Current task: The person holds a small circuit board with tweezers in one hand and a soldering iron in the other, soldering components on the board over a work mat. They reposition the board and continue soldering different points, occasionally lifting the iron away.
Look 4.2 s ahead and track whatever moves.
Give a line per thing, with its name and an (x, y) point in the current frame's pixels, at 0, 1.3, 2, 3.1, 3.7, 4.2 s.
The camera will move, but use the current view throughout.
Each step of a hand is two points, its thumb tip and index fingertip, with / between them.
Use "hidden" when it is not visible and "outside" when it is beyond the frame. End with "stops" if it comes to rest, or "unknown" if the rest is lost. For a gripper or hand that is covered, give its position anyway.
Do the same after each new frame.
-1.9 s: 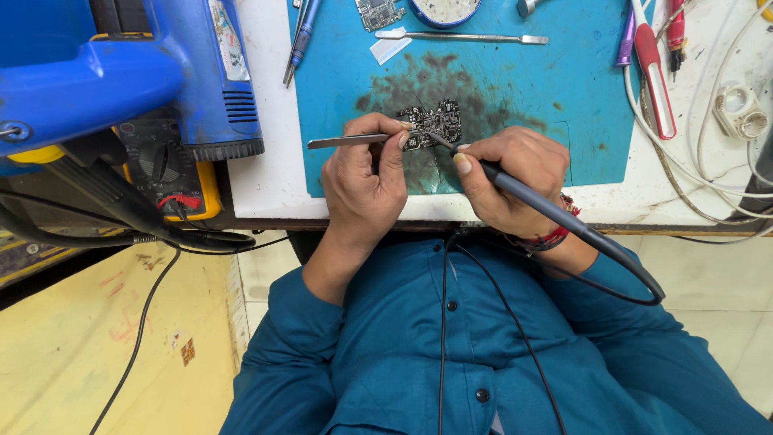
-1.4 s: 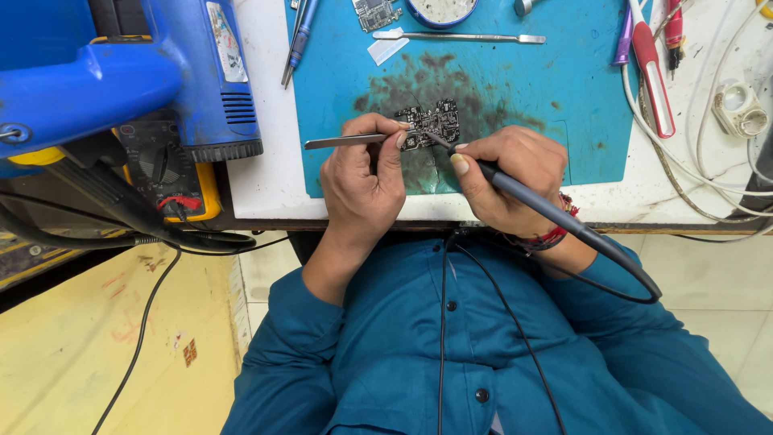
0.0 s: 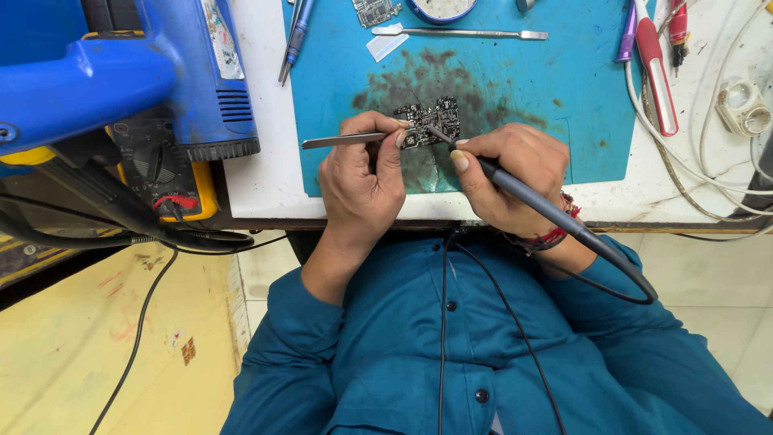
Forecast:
right hand: (453, 150)/(469, 149) (457, 153)/(481, 132) (450, 156)/(466, 149) stops

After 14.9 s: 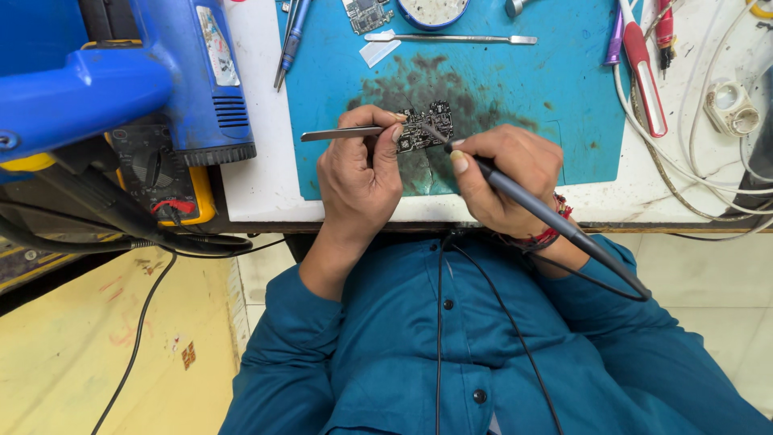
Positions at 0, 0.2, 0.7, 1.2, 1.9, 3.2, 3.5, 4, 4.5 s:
grey soldering iron: (527, 199) (494, 195) (466, 182) (536, 185) (536, 202) (539, 199) (534, 194) (518, 194) (505, 186)
metal tweezers: (354, 132) (350, 130) (346, 127) (356, 132) (362, 142) (360, 135) (327, 76) (348, 15) (320, 22)
left hand: (397, 124)/(389, 118) (392, 123)/(383, 115) (390, 121)/(382, 114) (397, 125)/(389, 119) (405, 133)/(397, 126) (402, 129)/(394, 122) (383, 74)/(376, 62) (391, 6)/outside (370, 17)/(362, 6)
right hand: (456, 151)/(464, 146) (450, 142)/(448, 115) (421, 162)/(439, 112) (460, 144)/(470, 130) (461, 158)/(471, 154) (464, 154)/(473, 154) (463, 145)/(468, 141) (452, 148)/(458, 140) (446, 141)/(466, 123)

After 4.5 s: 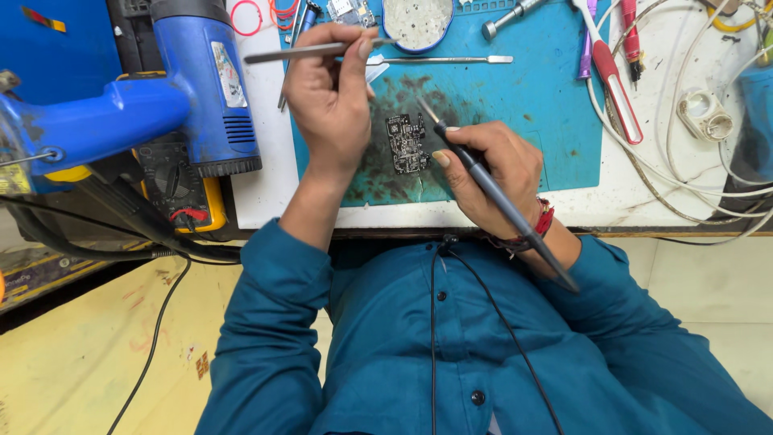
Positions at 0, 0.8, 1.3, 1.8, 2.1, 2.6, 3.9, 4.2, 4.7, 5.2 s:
grey soldering iron: (493, 192) (522, 204) (519, 204) (518, 204) (519, 203) (596, 136) (542, 200) stops
metal tweezers: (320, 50) (354, 151) (358, 149) stops
left hand: (364, 43)/(357, 34) (397, 143)/(389, 137) (398, 143)/(391, 137) (394, 140)/(387, 134) (396, 138)/(388, 133) stops
right hand: (437, 152)/(454, 135) (455, 164)/(467, 164) (450, 164)/(462, 167) (451, 165)/(461, 166) (454, 163)/(462, 167) (529, 124)/(531, 120) (457, 153)/(469, 158) stops

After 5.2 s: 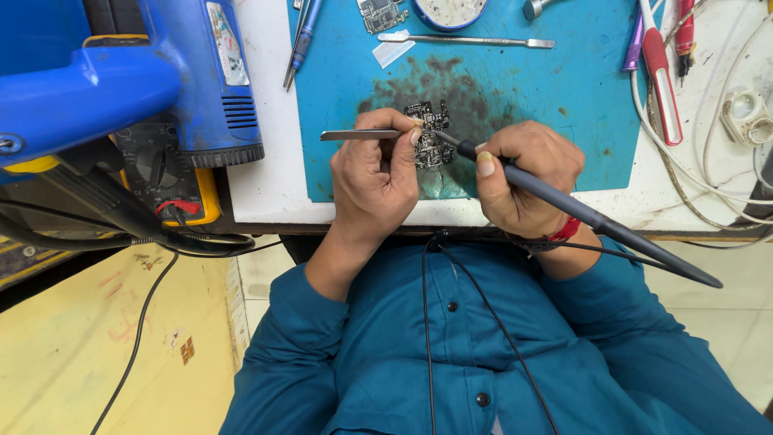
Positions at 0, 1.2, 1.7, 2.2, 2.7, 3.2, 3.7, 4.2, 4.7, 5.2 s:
metal tweezers: (371, 134) (368, 132) (369, 132) (369, 133) (368, 131) (368, 130) (345, 90) (332, 125) (319, 158) hidden
left hand: (415, 129)/(409, 122) (411, 128)/(406, 122) (413, 128)/(407, 122) (414, 128)/(409, 122) (413, 127)/(407, 123) (412, 127)/(407, 120) (393, 93)/(388, 95) unknown

